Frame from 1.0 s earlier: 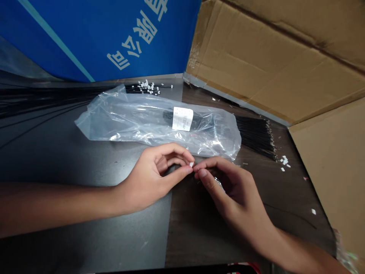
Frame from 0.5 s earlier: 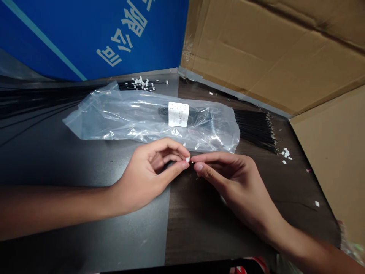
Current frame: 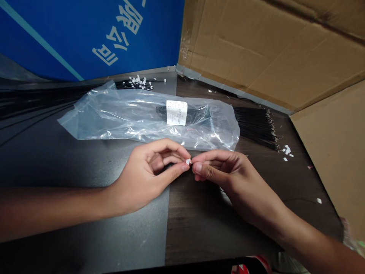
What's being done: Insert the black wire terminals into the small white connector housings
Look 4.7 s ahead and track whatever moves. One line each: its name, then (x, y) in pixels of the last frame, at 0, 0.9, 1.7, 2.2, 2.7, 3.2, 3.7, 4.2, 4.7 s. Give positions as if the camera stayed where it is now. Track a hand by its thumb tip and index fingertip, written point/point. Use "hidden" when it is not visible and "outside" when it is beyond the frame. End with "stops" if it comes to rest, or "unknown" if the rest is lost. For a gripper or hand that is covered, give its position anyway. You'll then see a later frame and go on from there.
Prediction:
small white connector housing: (188, 161) (187, 163) (188, 165) (189, 163) (190, 167) (191, 173) (189, 164) (190, 169) (190, 171)
thin black wire with metal terminal: (284, 199) (231, 181) (278, 198) (278, 197) (279, 197) (282, 194) (270, 181) (261, 183) (260, 185)
left hand: (192, 168)/(190, 162) (188, 167)/(187, 162) (189, 170)/(191, 166) (188, 168)/(191, 165) (189, 170)/(192, 169) (189, 176)/(197, 176) (187, 166)/(191, 165) (189, 171)/(195, 170) (187, 172)/(195, 173)
right hand: (188, 176)/(192, 167) (192, 170)/(193, 171) (186, 174)/(194, 179) (186, 173)/(187, 175) (186, 176)/(190, 179) (191, 177)/(192, 186) (193, 171)/(194, 175) (191, 176)/(193, 180) (192, 174)/(195, 182)

